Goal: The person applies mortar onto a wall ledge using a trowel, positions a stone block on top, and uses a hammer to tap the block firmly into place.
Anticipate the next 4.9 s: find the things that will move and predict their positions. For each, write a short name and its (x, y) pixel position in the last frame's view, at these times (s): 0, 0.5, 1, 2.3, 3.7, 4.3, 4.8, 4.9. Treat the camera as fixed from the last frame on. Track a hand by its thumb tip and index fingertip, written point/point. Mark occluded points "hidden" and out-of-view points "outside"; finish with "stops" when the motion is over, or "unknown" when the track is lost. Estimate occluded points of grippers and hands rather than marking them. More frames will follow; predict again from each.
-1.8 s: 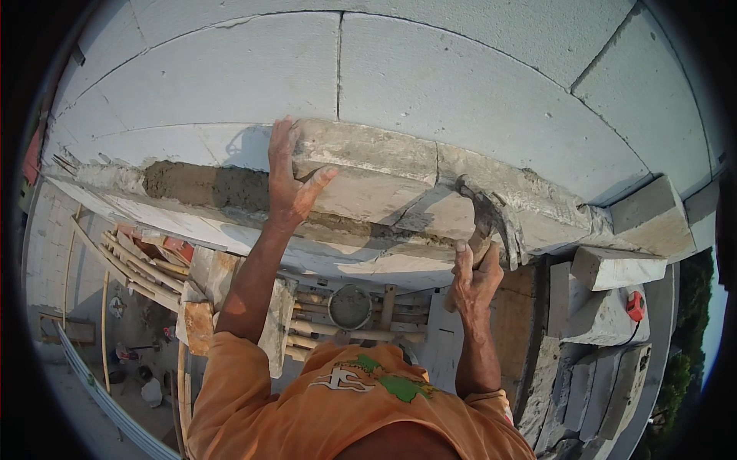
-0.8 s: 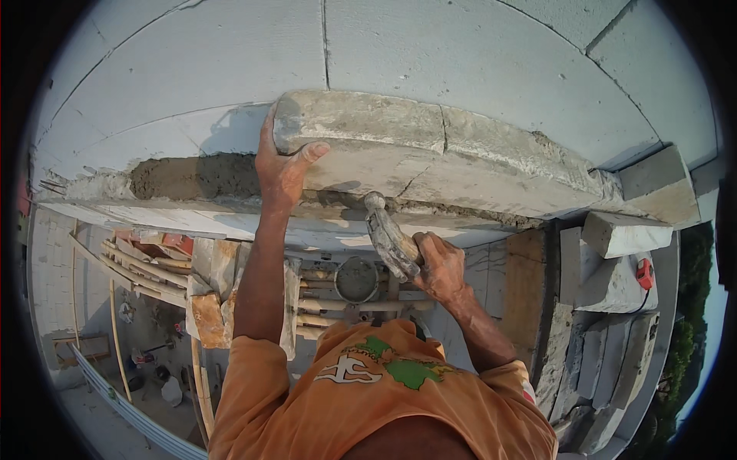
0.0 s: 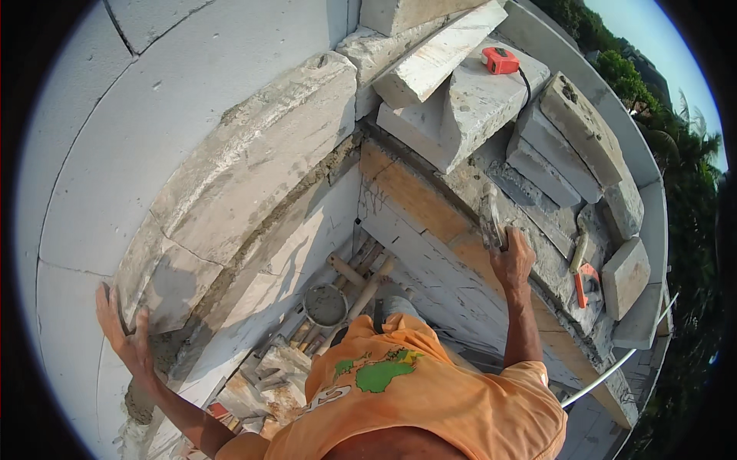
claw hammer with wooden handle: (494, 221) (520, 196) (511, 187) (517, 197) stops
small dark lump of mortar: (569, 93) (569, 93) (569, 93) (569, 93) (569, 93) (577, 98) (586, 81) (588, 78)
left hand: (141, 306)/(112, 285) (173, 283)/(136, 236) (168, 287)/(121, 264) (135, 305)/(126, 311) (124, 288)/(113, 296) (122, 319)/(110, 325) (130, 311)/(114, 327) (134, 323)/(122, 339)
right hand: (495, 242)/(505, 234) (519, 206)/(532, 200) (514, 196)/(525, 191) (503, 194)/(515, 192) (581, 198)/(597, 192) (575, 105)/(571, 93) (581, 103)/(578, 101) unknown

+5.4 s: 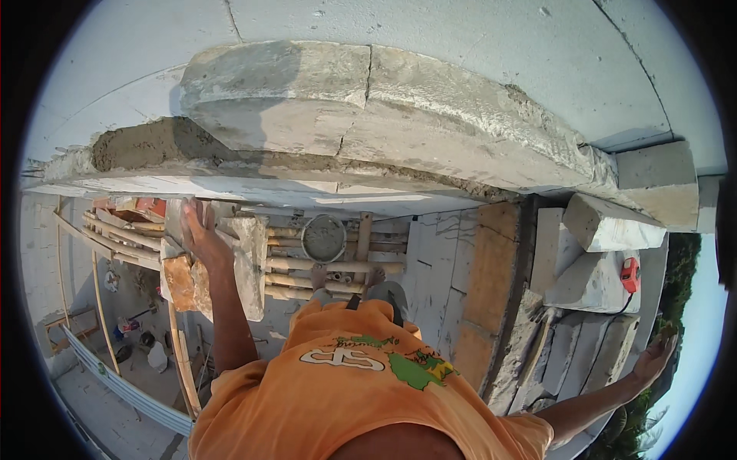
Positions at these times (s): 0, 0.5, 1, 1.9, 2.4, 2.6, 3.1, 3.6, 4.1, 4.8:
pointed masonry trowel: (527, 417) (527, 417) (527, 417) (527, 417) (527, 417) (527, 417) (520, 417) (504, 414) (479, 242) (462, 208)
small dark lump of mortar: (667, 336) (508, 250) (368, 235) hidden hidden hidden hidden hidden hidden hidden
left hand: (185, 207)/(187, 197) (221, 233)/(227, 225) (241, 241)/(258, 233) (212, 273)/(220, 266) (274, 219)/(277, 214) (297, 212)/(297, 208) (305, 198)/(307, 200) (293, 218)/(293, 220) (277, 216)/(279, 217) (270, 229)/(271, 229)
right hand: (670, 341)/(671, 330) (523, 250)/(522, 233) (367, 226)/(366, 208) (256, 250)/(243, 226) (535, 352)/(547, 351) (541, 391)/(550, 392) (514, 415)/(513, 420) (487, 406)/(490, 408) (446, 250)/(450, 258) (429, 204)/(438, 213)

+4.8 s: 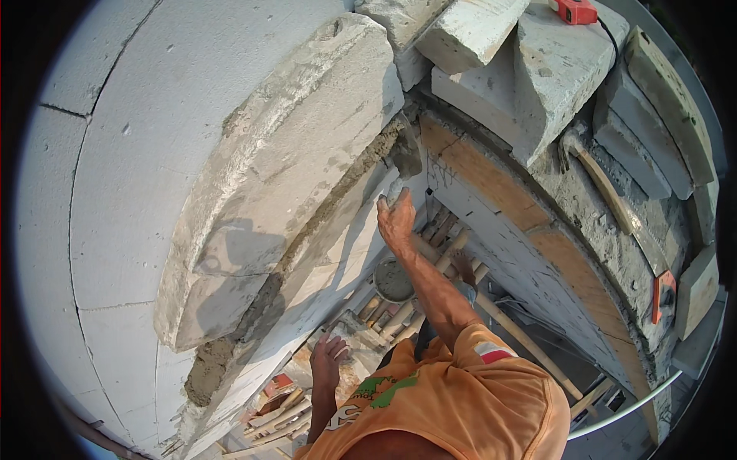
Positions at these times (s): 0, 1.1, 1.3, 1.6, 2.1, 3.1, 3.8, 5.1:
pointed masonry trowel: (402, 170) (370, 209) (366, 211) (358, 226) (366, 255) (359, 259) (327, 247) (326, 293)
left hand: (321, 339)/(329, 334) (353, 216)/(370, 203) (359, 217)/(378, 200) (344, 220)/(356, 211) (342, 222)/(359, 209) (317, 254)/(329, 238) (301, 265)/(306, 256) outside
right hand: (381, 201)/(395, 196) (351, 243)/(369, 219) (348, 249)/(361, 226) (342, 262)/(354, 251) (363, 295)/(372, 287) (404, 279)/(410, 269) (384, 260)/(389, 244) (379, 298)/(382, 279)

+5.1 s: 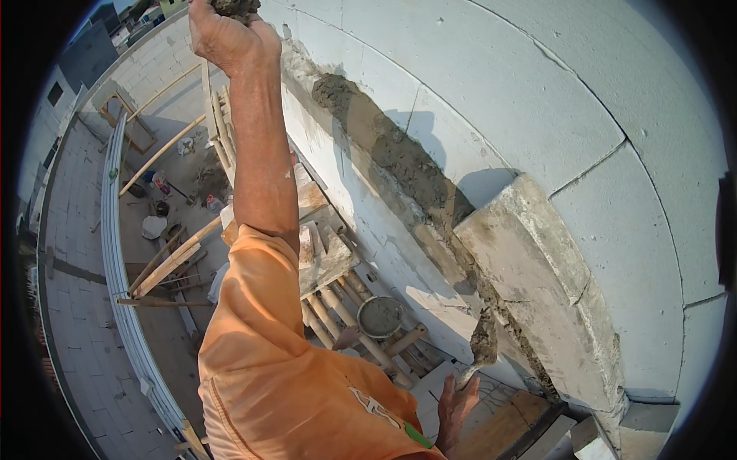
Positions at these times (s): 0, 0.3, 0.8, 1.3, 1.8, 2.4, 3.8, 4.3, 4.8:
pointed masonry trowel: (481, 351) (462, 339) (469, 357) (463, 349) (447, 302) (476, 312) (485, 300) (489, 286) (500, 292)
left hand: outside (383, 103)/(376, 93) (323, 143)/(321, 135) (316, 236)/(314, 227) (352, 274)/(352, 261) (333, 279)/(333, 270) (312, 298)/(313, 293) (315, 290)/(312, 284) (317, 285)/(316, 280)
right hand: (450, 375)/(463, 377) (437, 369)/(452, 369) (438, 380)/(449, 383) (441, 374)/(454, 377) (429, 333)/(445, 330) (461, 328)/(473, 328) (472, 328)/(486, 326) (480, 315)/(496, 313) (486, 326)/(503, 321)

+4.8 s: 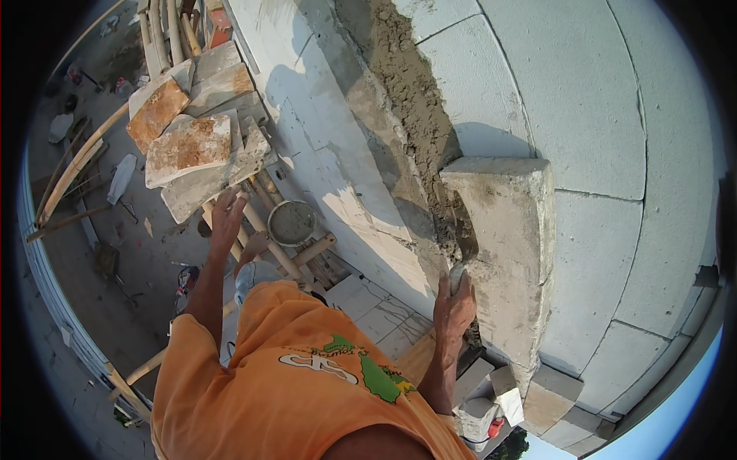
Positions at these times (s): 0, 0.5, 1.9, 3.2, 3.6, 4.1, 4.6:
pointed masonry trowel: (462, 245) (444, 249) (462, 298) (439, 312) (431, 274) (427, 284) (419, 297)
left hand: (242, 197)/(240, 188) (254, 184)/(252, 175) (259, 180)/(258, 170) (270, 172)/(268, 159) (245, 171)/(244, 162) (261, 176)/(259, 163) (271, 191)/(270, 176)
right hand: (444, 276)/(458, 273) (425, 267)/(437, 270) (444, 324)/(454, 319) (424, 312)/(418, 305) (416, 269)/(410, 267) (410, 287)/(409, 284) (403, 300)/(401, 298)

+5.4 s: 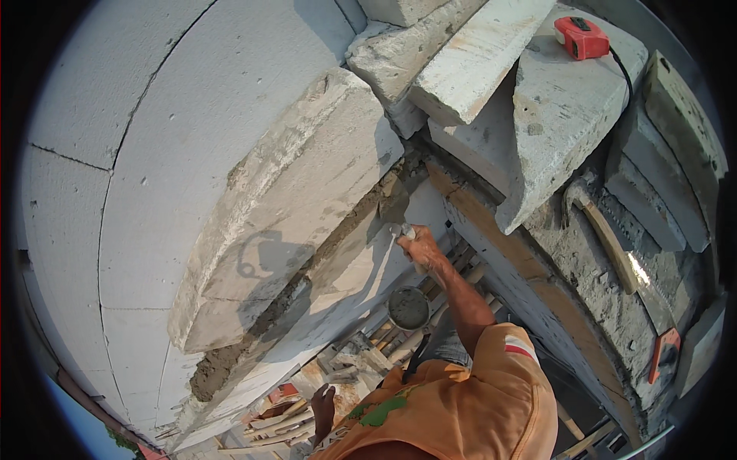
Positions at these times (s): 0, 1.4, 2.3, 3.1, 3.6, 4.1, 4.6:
pointed masonry trowel: (396, 213) (366, 221) (365, 254) (486, 145) (407, 29) (376, 9) (388, 17)
left hand: (333, 390)/(328, 386) (341, 385)/(336, 382) (351, 369)/(346, 362) (347, 322)/(339, 308) (257, 283)/(219, 273) (248, 269)/(228, 257) (243, 271)/(225, 259)
right hand: (399, 242)/(401, 243) (351, 256)/(358, 255) (361, 297)/(365, 298) (465, 260)/(488, 233) (477, 88)/(491, 40) (457, 59)/(460, 7) (464, 51)/outside

